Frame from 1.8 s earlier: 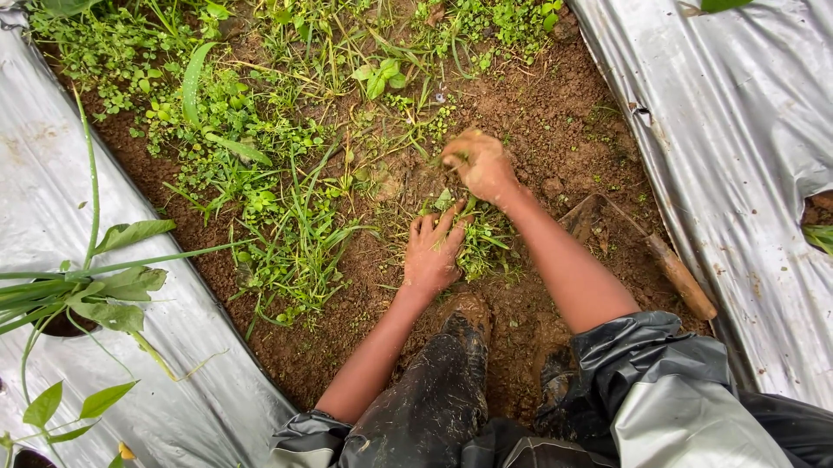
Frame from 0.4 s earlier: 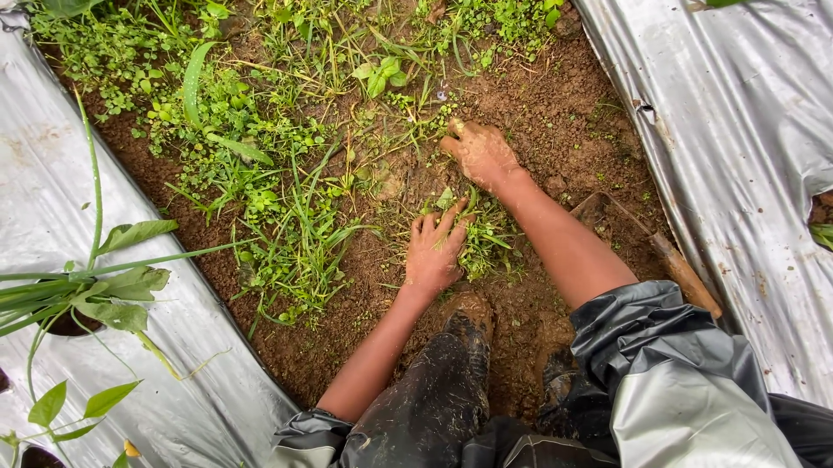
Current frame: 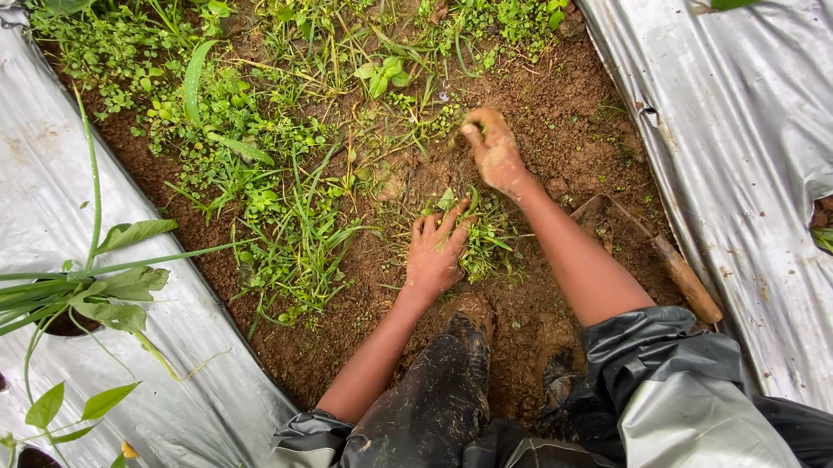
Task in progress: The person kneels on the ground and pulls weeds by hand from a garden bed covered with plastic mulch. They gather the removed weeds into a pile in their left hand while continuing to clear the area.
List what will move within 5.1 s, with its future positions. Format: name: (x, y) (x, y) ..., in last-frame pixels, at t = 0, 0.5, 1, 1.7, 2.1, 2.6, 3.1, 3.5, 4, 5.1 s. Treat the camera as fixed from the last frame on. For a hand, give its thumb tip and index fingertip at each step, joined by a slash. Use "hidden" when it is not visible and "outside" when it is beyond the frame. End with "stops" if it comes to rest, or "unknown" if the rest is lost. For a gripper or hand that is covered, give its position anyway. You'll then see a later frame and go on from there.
right hand: (468, 124)/(463, 124) (444, 137)/(441, 111) (469, 151)/(465, 144) (461, 141)/(454, 140) (441, 135)/(437, 132) (426, 138)/(418, 117) (425, 139)/(423, 128) (396, 130)/(419, 119) (447, 141)/(434, 136) (504, 219)/(472, 187)

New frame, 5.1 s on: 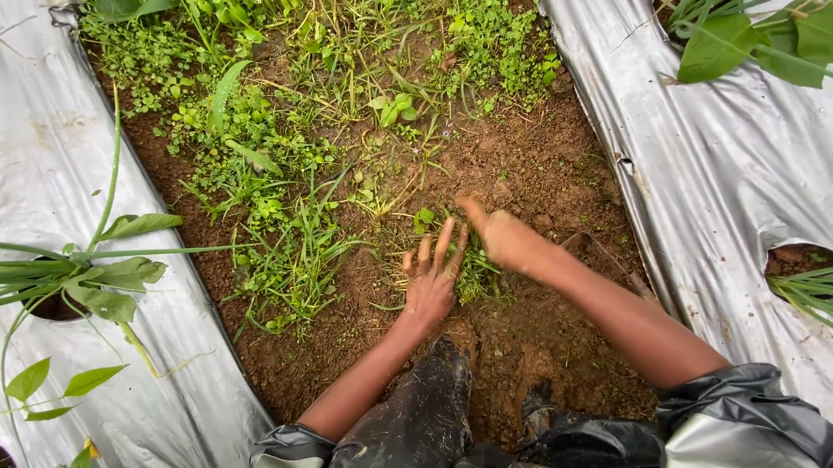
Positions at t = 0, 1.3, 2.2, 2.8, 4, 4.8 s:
bunch of pulled green weeds: (465, 266) (459, 265) (462, 274) (447, 263) (453, 256) (454, 254)
left hand: (429, 276)/(461, 234) (440, 279)/(465, 221) (441, 292)/(452, 245) (425, 279)/(438, 235) (436, 277)/(448, 237) (433, 279)/(443, 240)
right hand: (495, 245)/(467, 214) (474, 256)/(458, 204) (522, 179)/(508, 161) (431, 170)/(432, 168) (457, 113)/(458, 118) (426, 141)/(435, 124)

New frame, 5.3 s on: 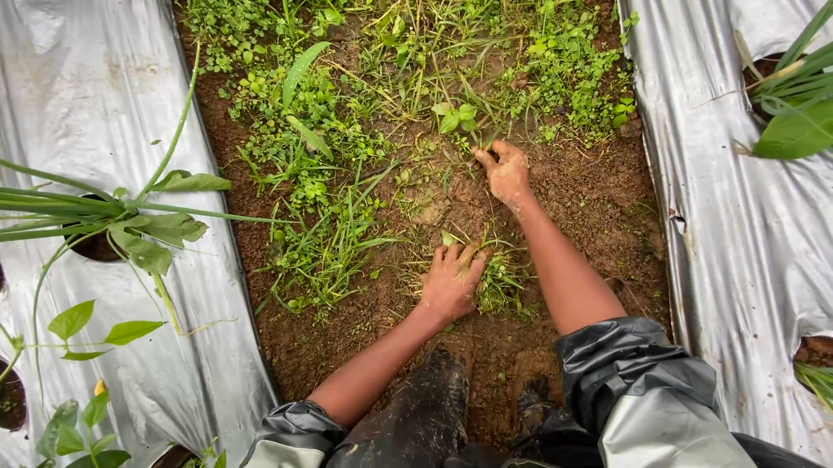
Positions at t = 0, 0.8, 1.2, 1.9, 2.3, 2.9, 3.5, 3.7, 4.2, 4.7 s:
left hand: (460, 300)/(481, 256) (463, 295)/(485, 256) (462, 296)/(486, 257) (455, 294)/(485, 259) (454, 284)/(480, 251) (466, 306)/(483, 258) (465, 294)/(480, 260) (470, 291)/(474, 268) (460, 295)/(482, 258) (474, 308)/(478, 267)
right hand: (480, 150)/(478, 153) (456, 171)/(473, 155) (476, 174)/(485, 171) (481, 162)/(484, 172) (486, 232)/(490, 242) (441, 184)/(438, 161) (434, 181)/(432, 181) (403, 218)/(410, 201) (430, 174)/(428, 175) (403, 214)/(402, 200)

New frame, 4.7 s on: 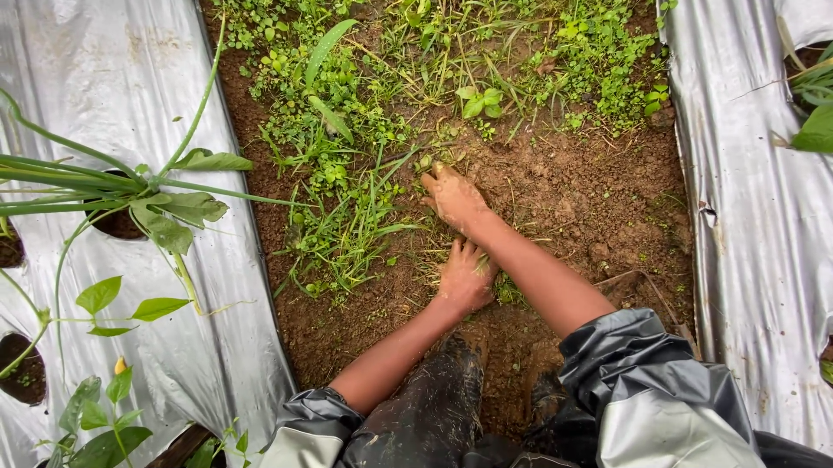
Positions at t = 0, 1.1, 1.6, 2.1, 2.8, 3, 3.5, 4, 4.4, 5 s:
bunch of pulled green weeds: (500, 276) (504, 262) stops
thin brown twig: hidden hidden hidden hidden (427, 141) (427, 141) (427, 141) (427, 141) (469, 201) (444, 230)
left hand: (492, 299)/(498, 258) (483, 283)/(508, 230) (483, 276)/(507, 233) (480, 279)/(508, 232) (478, 285)/(509, 233) (492, 285)/(510, 231) (485, 289)/(510, 239) (476, 281)/(510, 240) (482, 280)/(510, 235) (487, 276)/(511, 241)
right hand: (424, 202)/(423, 188) (514, 219)/(513, 217) (474, 203)/(448, 178) (458, 168)/(457, 158) (536, 153)/(535, 150) (554, 171)/(547, 161) (507, 225)/(500, 219) (473, 142)/(470, 138) (526, 212)/(528, 209) (464, 145)/(452, 126)

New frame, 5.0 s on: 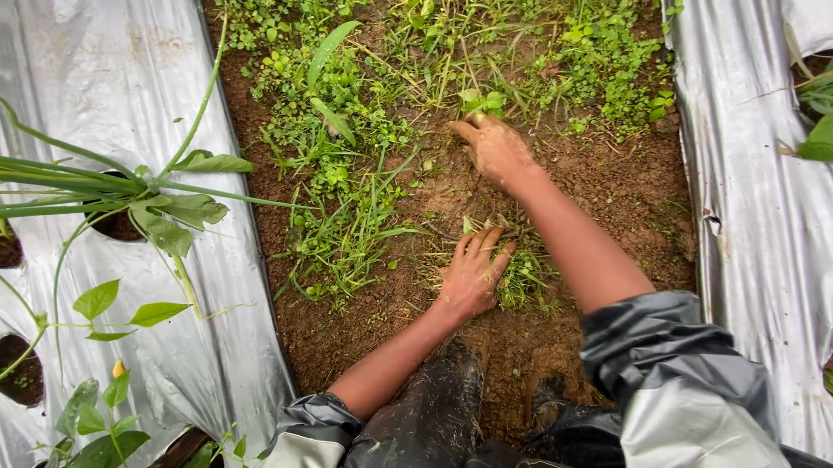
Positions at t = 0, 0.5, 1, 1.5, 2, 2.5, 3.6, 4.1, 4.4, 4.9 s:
right hand: (466, 148)/(455, 129) (484, 159)/(484, 156) (465, 173)/(465, 152) (497, 135)/(500, 126) (487, 163)/(490, 164) (489, 148)/(489, 143) (497, 146)/(491, 145) (431, 186)/(430, 167) (443, 162)/(438, 162) (415, 183)/(411, 167)

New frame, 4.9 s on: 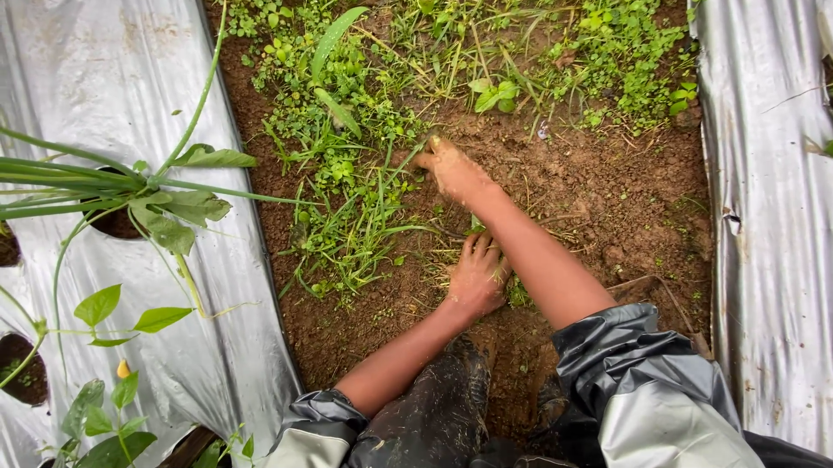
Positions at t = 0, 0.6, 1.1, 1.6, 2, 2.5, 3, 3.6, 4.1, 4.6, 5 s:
left hand: (498, 279)/(511, 257) (490, 291)/(521, 247) (493, 284)/(518, 248) (492, 280)/(516, 251) (491, 286)/(514, 252) (491, 287)/(508, 261) (491, 287)/(523, 245) (501, 301)/(522, 244) (500, 293)/(522, 241) (503, 299)/(505, 262) (497, 289)/(517, 258)
right hand: (422, 180)/(417, 163) (481, 135)/(482, 132) (458, 132)/(453, 137) (443, 151)/(440, 147) (443, 183)/(439, 177) (428, 173)/(431, 172) (515, 174)/(509, 178) (511, 186)/(514, 181) (506, 174)/(507, 180) (429, 240)/(423, 215) (460, 200)/(452, 203)

